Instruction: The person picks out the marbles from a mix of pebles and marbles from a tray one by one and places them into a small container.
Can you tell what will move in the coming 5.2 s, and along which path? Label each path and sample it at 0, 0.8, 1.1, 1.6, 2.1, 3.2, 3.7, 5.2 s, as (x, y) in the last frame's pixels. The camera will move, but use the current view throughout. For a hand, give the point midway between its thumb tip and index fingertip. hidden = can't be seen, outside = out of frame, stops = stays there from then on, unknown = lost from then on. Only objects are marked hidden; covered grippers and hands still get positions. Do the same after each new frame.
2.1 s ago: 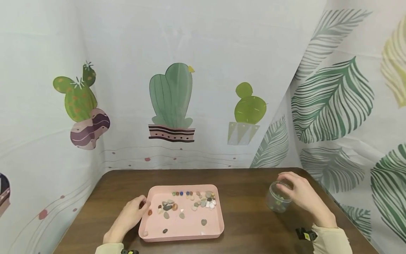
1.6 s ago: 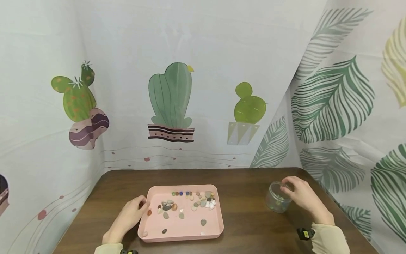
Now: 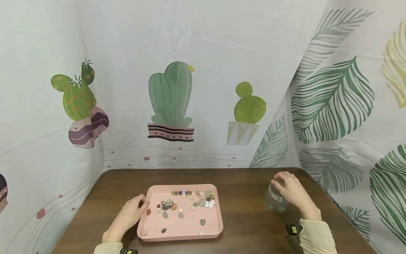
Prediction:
brownish glass marble: (190, 193) (190, 193) (190, 193) (190, 193) (191, 192) (195, 189) (210, 185) (279, 184)
right hand: (274, 182) (218, 182) (204, 189) (192, 195) (193, 198) (197, 193) (211, 189) (280, 186)

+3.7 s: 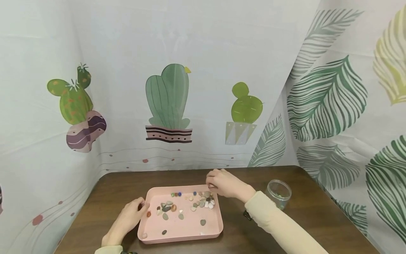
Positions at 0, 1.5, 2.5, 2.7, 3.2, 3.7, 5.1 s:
brownish glass marble: (209, 186) (277, 182) hidden hidden hidden hidden hidden
right hand: (210, 189) (278, 184) (279, 187) (279, 187) (275, 179) (240, 176) (198, 197)

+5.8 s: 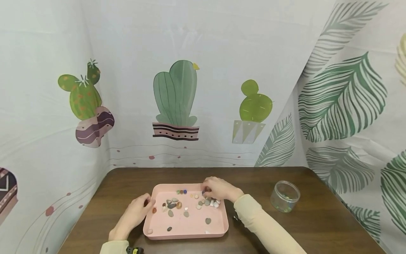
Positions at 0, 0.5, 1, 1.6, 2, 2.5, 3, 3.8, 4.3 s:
light blue marble: (204, 192) (216, 185) (241, 183) (276, 177) (283, 182) (284, 185) hidden hidden hidden
right hand: (204, 194) (217, 188) (242, 185) (277, 180) (285, 184) (285, 190) (285, 191) (280, 181) (230, 181)

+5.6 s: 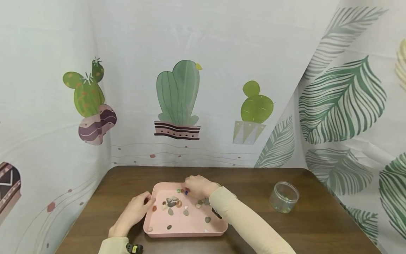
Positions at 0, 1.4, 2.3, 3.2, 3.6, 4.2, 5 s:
dark blue marble: (187, 192) (210, 183) (263, 178) (284, 184) (285, 186) hidden hidden
right hand: (189, 194) (211, 186) (264, 180) (285, 188) (286, 190) (286, 189) (246, 180)

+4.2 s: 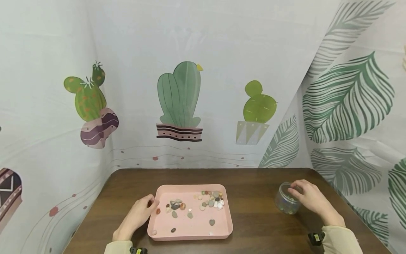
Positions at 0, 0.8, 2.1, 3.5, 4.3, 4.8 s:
reddish-brown marble: (206, 193) (206, 193) (207, 193) (208, 190) (242, 188) (268, 185)
right hand: (291, 190) (250, 182) (209, 195) (208, 195) (243, 190) (269, 188)

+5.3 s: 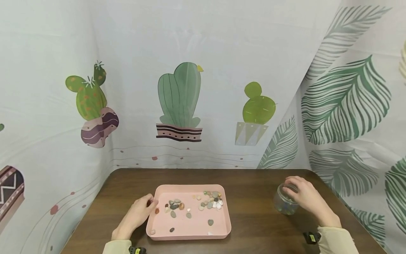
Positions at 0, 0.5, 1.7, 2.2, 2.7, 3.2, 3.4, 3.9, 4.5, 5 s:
green glass marble: (205, 193) (205, 193) (205, 193) (205, 193) (205, 193) (206, 194) (204, 194) (204, 193) (217, 188) (240, 183)
right hand: (286, 188) (290, 193) (269, 180) (230, 185) (210, 193) (207, 197) (207, 198) (205, 197) (217, 192) (240, 186)

